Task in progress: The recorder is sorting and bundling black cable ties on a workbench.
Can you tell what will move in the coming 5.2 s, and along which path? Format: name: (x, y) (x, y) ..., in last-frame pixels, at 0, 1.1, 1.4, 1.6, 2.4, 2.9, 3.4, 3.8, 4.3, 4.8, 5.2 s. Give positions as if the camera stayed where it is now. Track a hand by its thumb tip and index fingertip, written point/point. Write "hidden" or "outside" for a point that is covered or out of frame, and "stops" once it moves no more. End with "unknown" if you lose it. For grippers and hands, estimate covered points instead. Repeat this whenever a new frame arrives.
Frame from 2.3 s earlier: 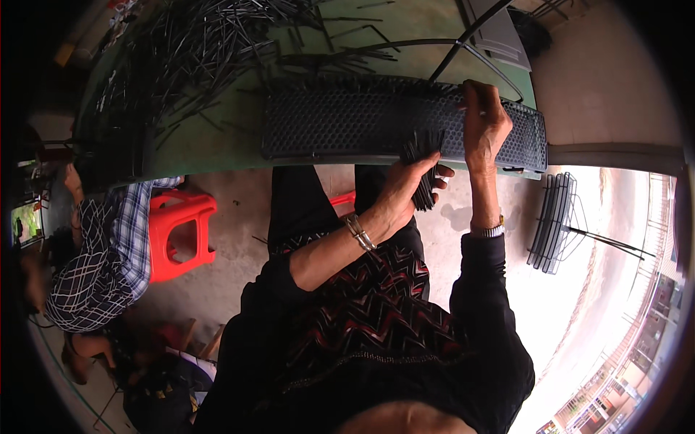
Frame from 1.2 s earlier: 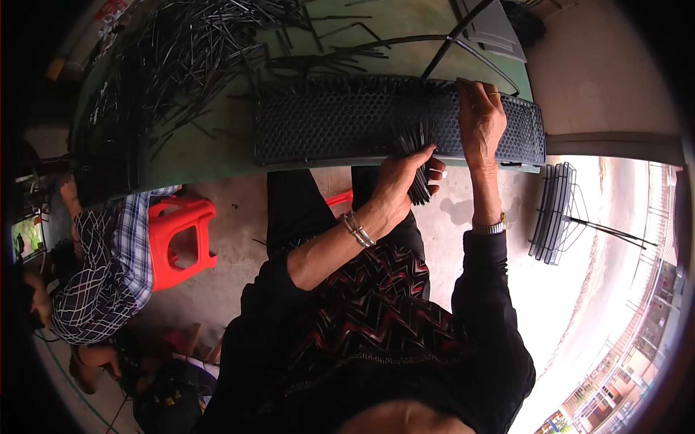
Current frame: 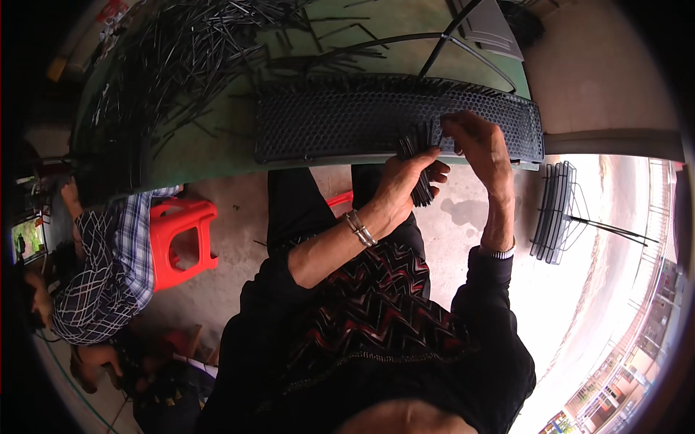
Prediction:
black cable tie: (439, 141) (440, 83) hidden hidden hidden hidden hidden hidden hidden hidden hidden
black cable tie: hidden hidden hidden (438, 147) (469, 87) hidden hidden hidden hidden hidden hidden
black cable tie: hidden hidden hidden hidden hidden hidden hidden hidden (447, 144) (447, 144) (465, 131)
right hand: (454, 120)/(453, 110) (453, 82)/(452, 73) (450, 107)/(449, 99) (448, 133)/(444, 132) (492, 80)/(493, 77) (466, 106)/(466, 96) (488, 87)/(490, 84) (479, 85)/(480, 83) (479, 87)/(480, 85) (464, 100)/(471, 98) (486, 112)/(482, 110)

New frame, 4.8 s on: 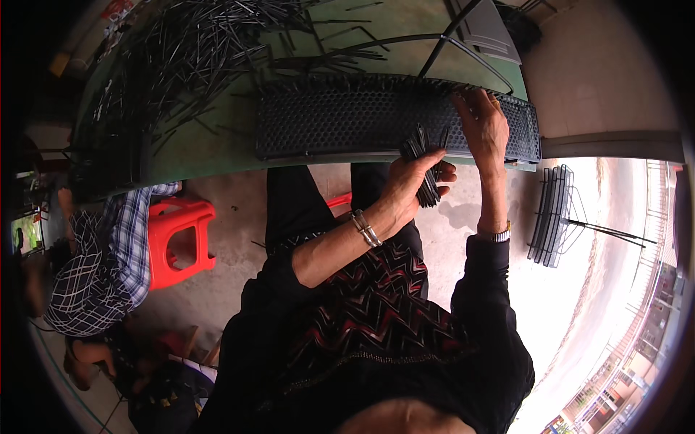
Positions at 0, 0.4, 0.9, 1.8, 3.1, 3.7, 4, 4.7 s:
black cable tie: (444, 141) (462, 129) (463, 87) hidden hidden hidden hidden hidden
right hand: (461, 99)/(467, 97) (481, 110)/(478, 108) (483, 76)/(482, 75) (492, 88)/(490, 85) (474, 98)/(475, 88) (495, 85)/(495, 84) (491, 85)/(489, 85) (461, 130)/(458, 132)

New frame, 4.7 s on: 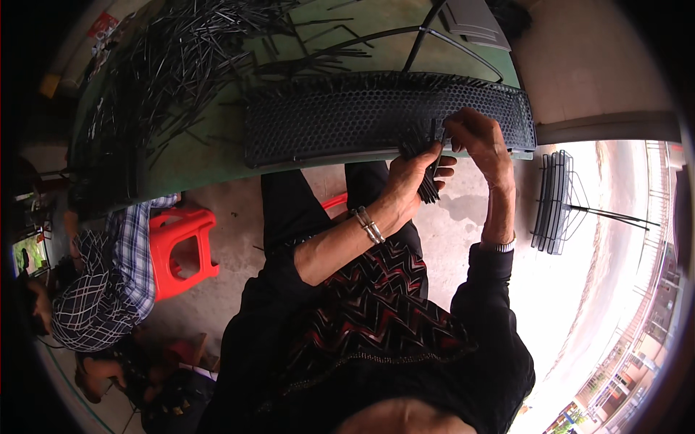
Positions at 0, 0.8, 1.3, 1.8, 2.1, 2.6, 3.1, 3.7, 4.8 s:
black cable tie: hidden hidden hidden hidden hidden (442, 149) (473, 85) (466, 80) hidden
right hand: (452, 123)/(450, 126) (476, 78)/(479, 84) (475, 84)/(476, 87) (471, 84)/(475, 90) (458, 79)/(466, 83) (449, 128)/(447, 131) (499, 79)/(495, 74) (492, 74)/(487, 65) (468, 87)/(468, 71)

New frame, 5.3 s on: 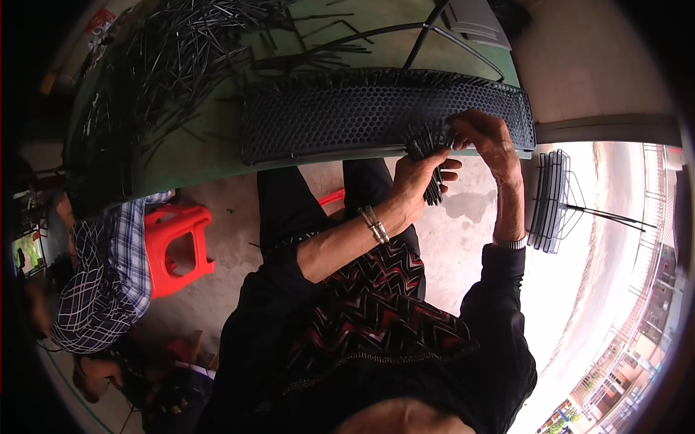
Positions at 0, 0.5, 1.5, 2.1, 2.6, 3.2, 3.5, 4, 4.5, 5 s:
black cable tie: (447, 143) (472, 86) (454, 78) hidden hidden hidden hidden hidden hidden hidden
black cable tie: hidden hidden (438, 136) (442, 134) (447, 147) (483, 97) (477, 82) (468, 80) hidden hidden
right hand: (459, 124)/(452, 125) (496, 82)/(492, 74) (472, 82)/(467, 71) (472, 87)/(471, 72) (456, 133)/(450, 132) (509, 92)/(502, 90) (505, 77)/(499, 73) (492, 79)/(487, 72) (480, 80)/(478, 66) (456, 136)/(450, 135)

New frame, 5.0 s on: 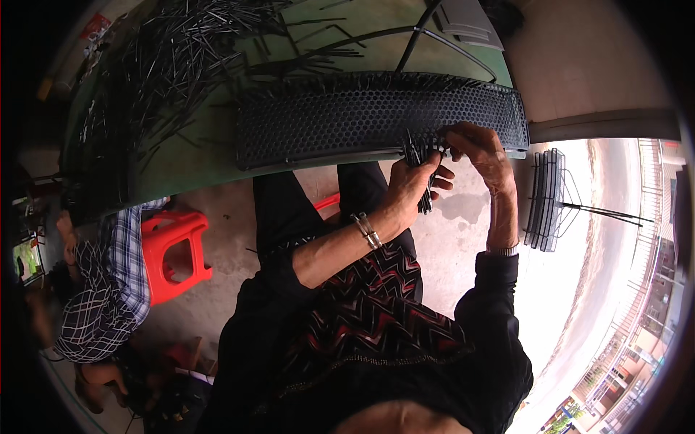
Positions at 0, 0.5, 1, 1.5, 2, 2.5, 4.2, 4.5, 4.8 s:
bundle of black cable ties: (420, 171) (397, 167) (323, 178) (293, 191) (277, 193) (260, 198) (264, 192) (266, 192) (297, 186)
black cable tie: (440, 150) (418, 145) (344, 147) (246, 97) (242, 96) (239, 95) hidden hidden hidden
black cable tie: hidden hidden hidden hidden hidden hidden (271, 156) (275, 147) (254, 91)
left hand: (438, 150)/(444, 159) (418, 151)/(426, 160) (330, 150)/(347, 148) (280, 168)/(296, 155) (260, 174)/(280, 163) (247, 178)/(262, 164) (262, 166)/(273, 162) (262, 166)/(274, 158) (289, 162)/(307, 158)
right hand: (451, 139)/(445, 138) (431, 127)/(426, 132) (350, 110)/(352, 112) (262, 73)/(261, 68) (259, 80)/(259, 74) (253, 78)/(255, 72) (259, 139)/(260, 137) (270, 123)/(267, 123) (265, 72)/(265, 67)

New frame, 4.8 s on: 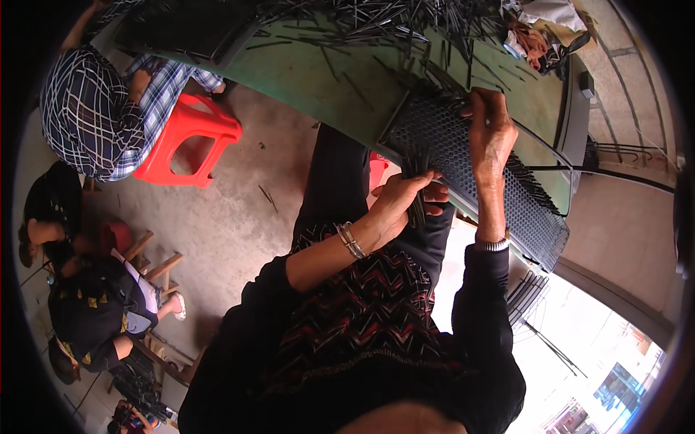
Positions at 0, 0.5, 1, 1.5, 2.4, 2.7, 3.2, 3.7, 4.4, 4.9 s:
black cable tie: (454, 98) (453, 98) (444, 79) hidden hidden hidden hidden hidden hidden hidden
black cable tie: hidden hidden (436, 155) (436, 151) (443, 161) (444, 165) (467, 106) (460, 100) hidden hidden
left hand: (429, 169)/(438, 175) (425, 170)/(434, 175) (430, 168)/(436, 175) (427, 164)/(436, 172) (437, 168)/(441, 173) (438, 169)/(440, 174) (441, 177)/(448, 185) (435, 178)/(444, 182) (436, 174)/(441, 184) (444, 175)/(450, 179)
right hand: (478, 97)/(477, 93) (478, 98)/(477, 93) (468, 89)/(467, 84) (454, 96)/(454, 88) (452, 144)/(447, 142) (451, 146)/(448, 144) (488, 110)/(489, 106) (482, 101)/(483, 100) (467, 111)/(470, 100) (454, 151)/(446, 149)

